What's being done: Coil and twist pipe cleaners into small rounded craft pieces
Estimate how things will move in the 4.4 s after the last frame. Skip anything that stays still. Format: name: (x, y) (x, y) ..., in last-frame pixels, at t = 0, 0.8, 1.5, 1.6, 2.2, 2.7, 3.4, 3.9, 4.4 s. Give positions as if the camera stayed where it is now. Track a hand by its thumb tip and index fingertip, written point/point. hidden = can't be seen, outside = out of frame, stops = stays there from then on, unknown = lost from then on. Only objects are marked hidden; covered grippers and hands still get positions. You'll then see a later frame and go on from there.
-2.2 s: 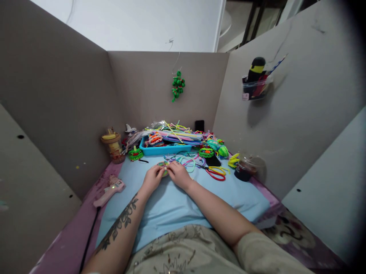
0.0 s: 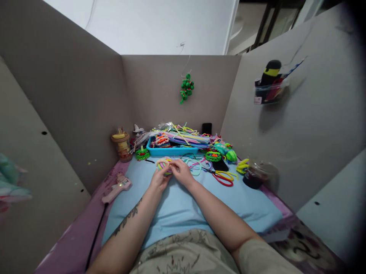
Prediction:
multicolored pipe cleaner coil: (164, 164) (167, 166) (172, 163) (172, 163) (168, 165) (168, 165) (166, 166) (169, 167) (167, 165)
left hand: (169, 165)/(167, 162) (170, 164)/(168, 161) (176, 172)/(175, 166) (175, 172)/(175, 166) (172, 169)/(171, 166) (170, 164)/(169, 162) (169, 163)/(168, 163) (171, 163)/(170, 164) (173, 164)/(170, 161)
right hand: (172, 167)/(168, 165) (176, 165)/(172, 164) (176, 163)/(176, 153) (177, 162)/(177, 153) (175, 164)/(172, 162) (174, 165)/(171, 163) (172, 168)/(169, 167) (175, 166)/(171, 165) (176, 168)/(172, 166)

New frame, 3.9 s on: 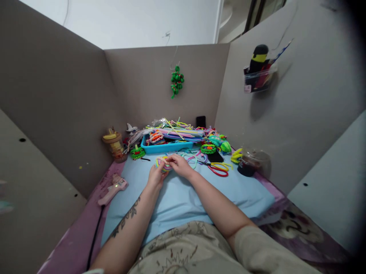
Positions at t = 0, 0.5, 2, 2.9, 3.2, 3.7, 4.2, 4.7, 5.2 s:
left hand: (165, 160)/(165, 160) (167, 161)/(165, 158) (154, 161)/(154, 161) (155, 160)/(154, 160) (156, 160)/(157, 160) (154, 160)/(155, 158) (153, 160)/(154, 157) (155, 161)/(155, 159) (158, 161)/(157, 160)

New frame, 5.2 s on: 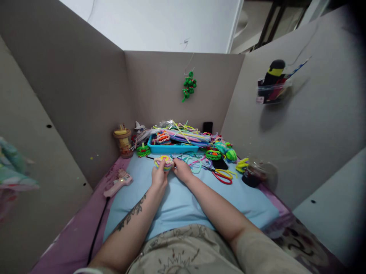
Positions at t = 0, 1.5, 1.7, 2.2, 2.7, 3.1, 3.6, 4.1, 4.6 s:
left hand: (165, 160)/(164, 159) (162, 157)/(163, 153) (159, 157)/(161, 153) (157, 157)/(160, 154) (157, 158)/(160, 154) (158, 158)/(162, 155) (157, 157)/(160, 153) (160, 157)/(163, 153) (162, 158)/(162, 156)
right hand: (172, 167)/(172, 165) (173, 165)/(174, 163) (173, 165)/(174, 163) (172, 163)/(173, 164) (173, 166)/(171, 167) (174, 165)/(173, 166) (172, 163)/(173, 165) (174, 162)/(177, 163) (175, 159)/(175, 156)

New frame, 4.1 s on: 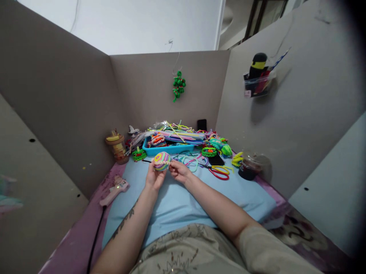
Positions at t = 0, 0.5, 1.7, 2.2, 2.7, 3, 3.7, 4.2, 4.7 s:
multicolored pipe cleaner coil: (162, 161) (159, 162) (163, 168) (164, 170) stops
left hand: (154, 160)/(158, 156) (157, 161)/(157, 159) (156, 167)/(156, 159) (162, 172)/(160, 168) (163, 172)/(162, 169) (166, 174)/(164, 172) (165, 172)/(165, 171) stops
right hand: (169, 164)/(172, 164) (170, 161)/(170, 157) (167, 168)/(164, 168) (170, 168)/(164, 168) (169, 170)/(166, 171) (169, 170)/(166, 172) (173, 168)/(171, 166) (173, 166)/(170, 164) (171, 168)/(168, 167)

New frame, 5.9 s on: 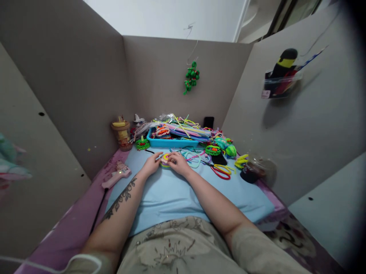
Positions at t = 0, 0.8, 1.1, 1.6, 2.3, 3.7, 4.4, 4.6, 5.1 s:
left hand: (161, 159)/(164, 154) (161, 158)/(164, 159) (162, 162)/(164, 158) (161, 160)/(164, 158) (161, 161)/(166, 153) (161, 161)/(166, 158) (163, 160)/(166, 159) (160, 161)/(164, 158) (168, 164)/(171, 164)

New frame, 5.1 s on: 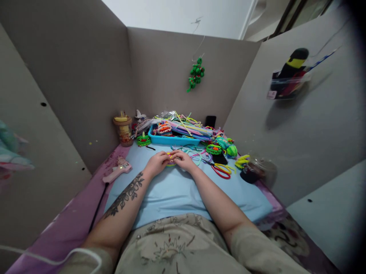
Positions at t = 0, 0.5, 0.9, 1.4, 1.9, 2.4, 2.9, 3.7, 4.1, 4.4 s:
pink hot glue gun: (118, 170) (118, 170) (118, 170) (118, 170) (118, 170) (118, 170) (118, 170) (115, 159) (117, 148) (126, 126)
right hand: (173, 160)/(171, 161) (181, 157)/(179, 156) (178, 157)/(177, 158) (178, 160)/(171, 153) (177, 156)/(171, 154) (174, 158)/(171, 155) (121, 176)/(125, 176) (101, 171)/(103, 170) (106, 162)/(106, 157) (113, 136)/(125, 135)

